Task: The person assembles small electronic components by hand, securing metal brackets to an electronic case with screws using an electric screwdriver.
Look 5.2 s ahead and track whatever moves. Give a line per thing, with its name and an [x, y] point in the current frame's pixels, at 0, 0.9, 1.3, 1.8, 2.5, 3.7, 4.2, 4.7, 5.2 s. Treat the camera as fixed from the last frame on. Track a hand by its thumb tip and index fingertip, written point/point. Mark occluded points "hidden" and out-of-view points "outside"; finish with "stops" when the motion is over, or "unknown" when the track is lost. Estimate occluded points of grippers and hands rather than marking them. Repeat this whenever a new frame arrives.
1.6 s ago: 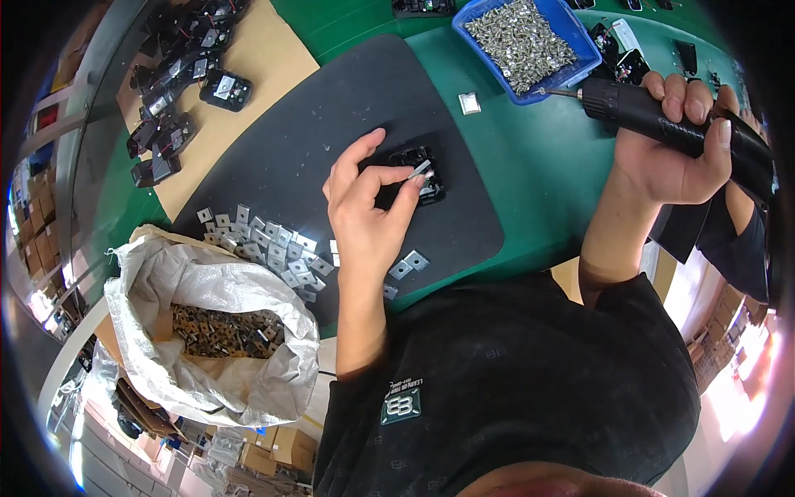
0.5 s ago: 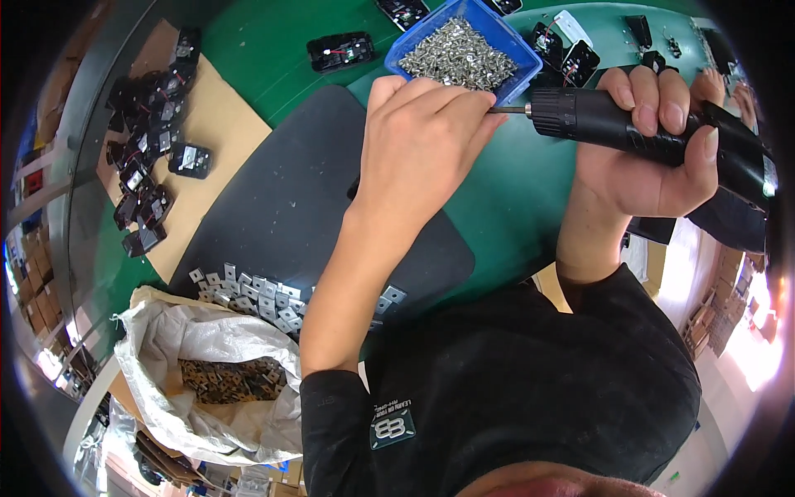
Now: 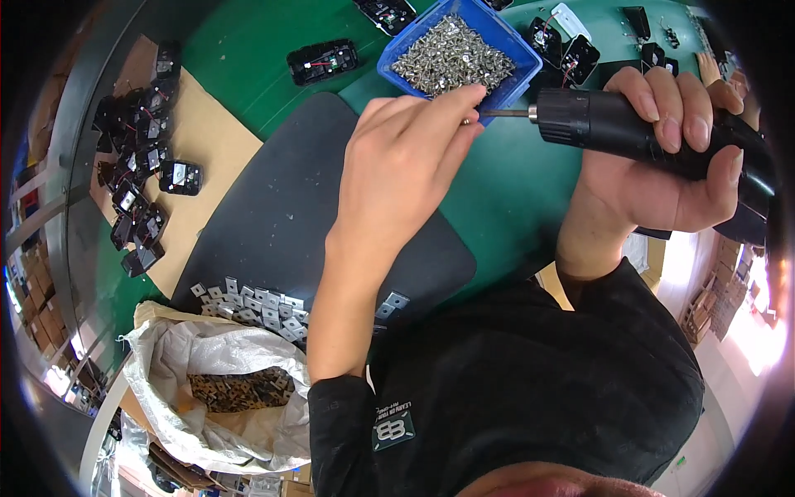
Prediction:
black electric screwdriver: [658, 137] [617, 220] [530, 196] [499, 201] [484, 212] [618, 67] [604, 68] [604, 89] [611, 96]
black electronic case: [359, 217] [359, 217] [359, 217] [363, 234] [356, 234] [144, 168] stops
black electronic case: [322, 61] [322, 61] [322, 61] [322, 61] [322, 61] [289, 90] [340, 226] stops
square metal bracket: hidden [192, 244] [192, 244] [192, 244] [192, 244] [192, 244] [192, 244] [190, 226] [308, 234]
left hand: [472, 130]/[480, 97] [429, 207]/[434, 176] [405, 246]/[356, 180] [403, 223]/[373, 173] [408, 222]/[371, 169] [309, 94]/[267, 77] [358, 257]/[356, 197] [195, 215]/[185, 211] [311, 235]/[297, 244]
right hand: [736, 178]/[729, 109] [695, 259]/[698, 143] [534, 202]/[514, 93] [485, 210]/[489, 96] [406, 210]/[437, 161] [591, 41]/outside [624, 49]/[623, 5] [635, 76]/[640, 24] [656, 93]/[653, 41]

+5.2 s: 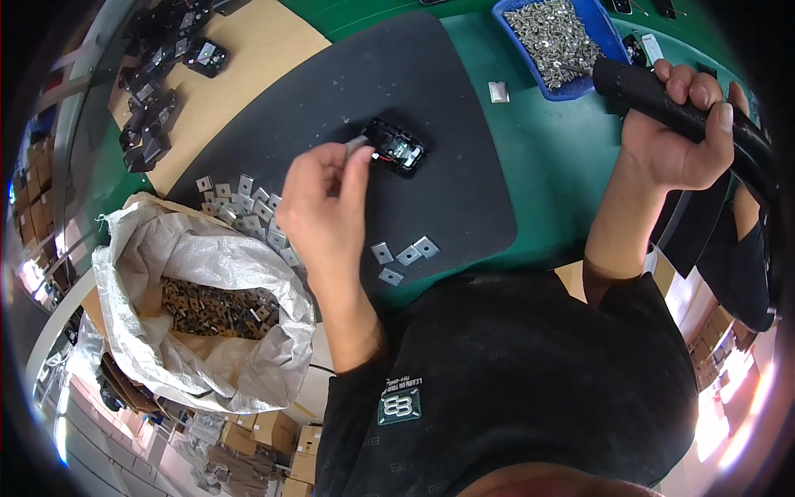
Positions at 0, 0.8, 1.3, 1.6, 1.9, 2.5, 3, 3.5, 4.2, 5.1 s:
black electric screwdriver: [683, 114] [683, 123] [683, 123] [684, 124] [685, 126] [695, 148] [680, 177] [665, 173] [626, 197] [511, 131]
black electronic case: [395, 145] [395, 145] [388, 134] [386, 120] [386, 120] [386, 120] [386, 120] [386, 120] [386, 120] [397, 123]
square metal bracket: [356, 144] [386, 146] [392, 148] [383, 137] [388, 119] [381, 118] [381, 118] [381, 118] [381, 118] [392, 111]
left hand: [357, 149]/[337, 155] [381, 154]/[366, 152] [380, 152]/[378, 142] [386, 143]/[372, 138] [388, 125]/[377, 122] [353, 128]/[331, 102] [514, 152]/[502, 128] [483, 150]/[479, 139] [462, 169]/[451, 161] [417, 147]/[370, 89]

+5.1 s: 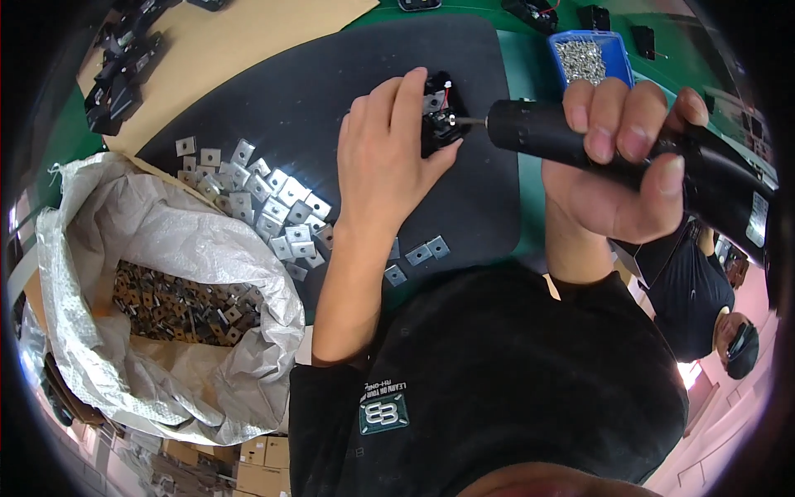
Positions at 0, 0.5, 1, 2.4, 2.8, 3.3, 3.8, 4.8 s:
black electric screwdriver: [634, 155] [611, 115] [604, 132] [699, 163] [686, 128] [679, 140] [688, 162] [690, 172]
black electronic case: [419, 4] [419, 4] [419, 4] [359, 15] [417, 134] [417, 134] [417, 134] [429, 131]
square metal bracket: hidden hidden hidden hidden hidden [358, 228] [425, 144] [424, 124]
left hand: [442, 144]/[423, 74] [446, 138]/[431, 72] [448, 140]/[431, 73] [428, 37]/outside [416, 205]/[361, 125] [358, 237]/[349, 223] [409, 152]/[410, 131] [416, 124]/[405, 101]
right hand: [677, 201]/[702, 96] [623, 117]/[642, 42] [522, 113]/[596, 75] [704, 150]/[720, 128] [689, 113]/[700, 93] [717, 149]/[706, 134] [722, 181]/[729, 141] [719, 207]/[733, 157]

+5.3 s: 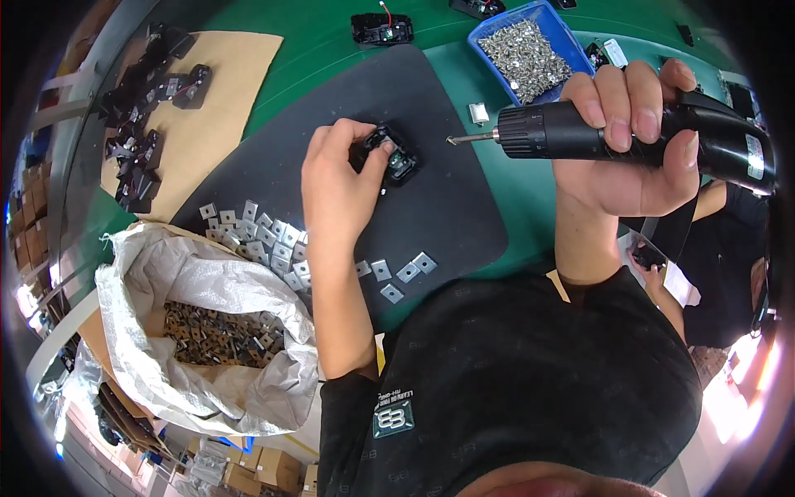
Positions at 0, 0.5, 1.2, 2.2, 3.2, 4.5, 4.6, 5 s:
black electric screwdriver: [634, 134] [622, 172] [613, 164] [540, 103] [521, 86] [703, 88] [706, 89] [657, 61]
black electronic case: [390, 154] [380, 154] [380, 154] [400, 161] [401, 150] [542, 184] [555, 190] [356, 117]
square metal bracket: [386, 145] [380, 153] [380, 153] [394, 147] [389, 146] [542, 170] [508, 155] [344, 107]
left hand: [383, 150]/[366, 130] [457, 192]/[433, 161] [448, 191]/[438, 166] [418, 178]/[383, 117] [420, 167]/[383, 113] [527, 205]/[553, 134] [537, 212]/[565, 147] [380, 137]/[324, 76]
right hand: [696, 167]/[685, 79] [690, 219]/[689, 109] [692, 211]/[677, 99] [520, 110]/[511, 21] [400, 113]/[430, 73] [667, 46]/[679, 24] [678, 48]/[686, 24] [625, 31]/[641, 7]

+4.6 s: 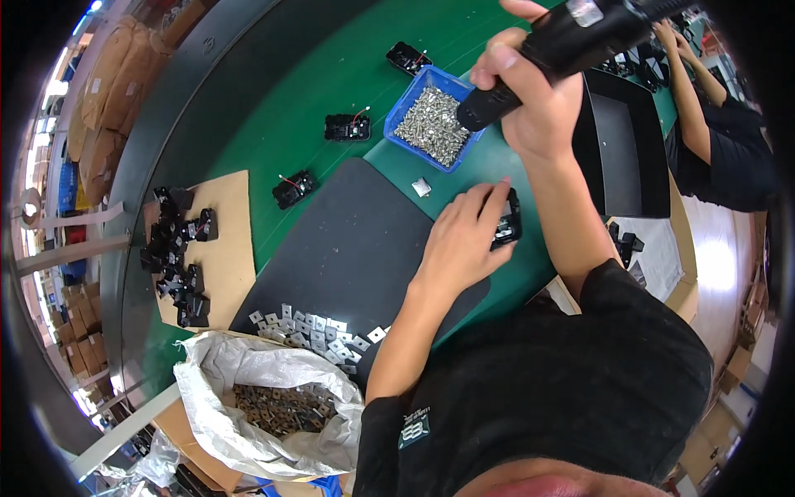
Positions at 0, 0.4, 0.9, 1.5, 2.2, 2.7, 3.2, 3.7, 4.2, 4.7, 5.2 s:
black electric screwdriver: [553, 52] [523, 57] [523, 64] [532, 80] [550, 60] [534, 84] [535, 94] [513, 103] [524, 127] [539, 130] [496, 149]
black electronic case: [504, 220] [329, 229] [512, 184] [512, 184] [512, 184] [512, 184] [512, 184] [512, 184] [512, 184] hidden hidden
black electronic case with red wire: [293, 189] [293, 189] [293, 189] [293, 189] [293, 189] [293, 189] [283, 225] [383, 241] stops
square metal bracket: [449, 211] [323, 221] hidden hidden hidden hidden hidden hidden hidden hidden hidden
square metal bracket: [376, 334] [376, 334] [376, 334] [384, 341] [263, 225] [276, 209] [284, 221] [384, 243] stops
left hand: [503, 243]/[499, 180] [356, 233]/[301, 204] [461, 245]/[447, 200] [391, 344]/[380, 331] [269, 227]/[262, 227] [278, 212]/[273, 221] [288, 222]/[274, 218] [390, 256]/[367, 223] [436, 196]/[429, 184] [431, 202]/[418, 185] [432, 224]/[413, 205]
right hand: [494, 49]/[508, 3] [481, 55]/[488, 15] [500, 51]/[494, 17] [523, 60]/[519, 18] [543, 38]/[554, 15] [553, 59]/[545, 25] [562, 61]/[551, 37] [556, 66]/[529, 30] [593, 97]/[549, 40] [604, 104]/[569, 51] [574, 119]/[511, 59]

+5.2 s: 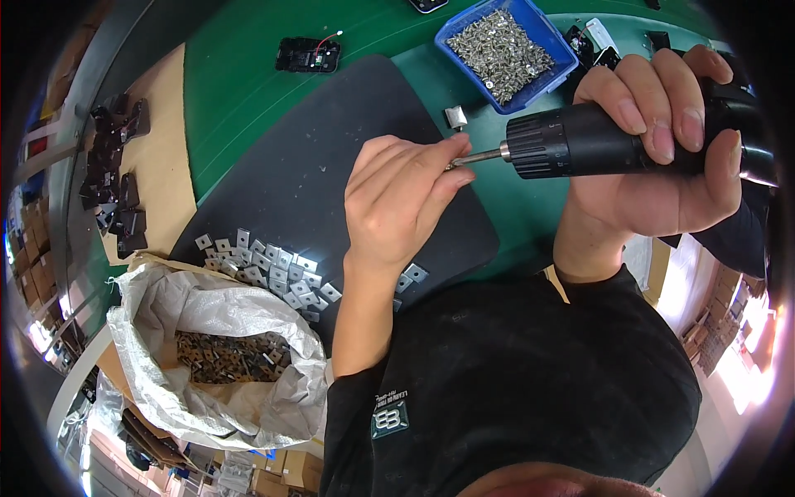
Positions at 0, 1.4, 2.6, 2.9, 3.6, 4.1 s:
black electric screwdriver: [640, 137] [590, 182] [566, 159] [559, 152] [519, 125] [508, 115]
left hand: [472, 171]/[458, 141] [437, 206]/[419, 202] [448, 195]/[438, 178] [452, 198]/[442, 175] [423, 205]/[387, 146] [426, 202]/[391, 143]
right hand: [739, 179]/[720, 78] [701, 199]/[661, 48] [702, 201]/[670, 64] [668, 166]/[610, 42] [537, 122]/[499, 23] [469, 128]/[460, 61]

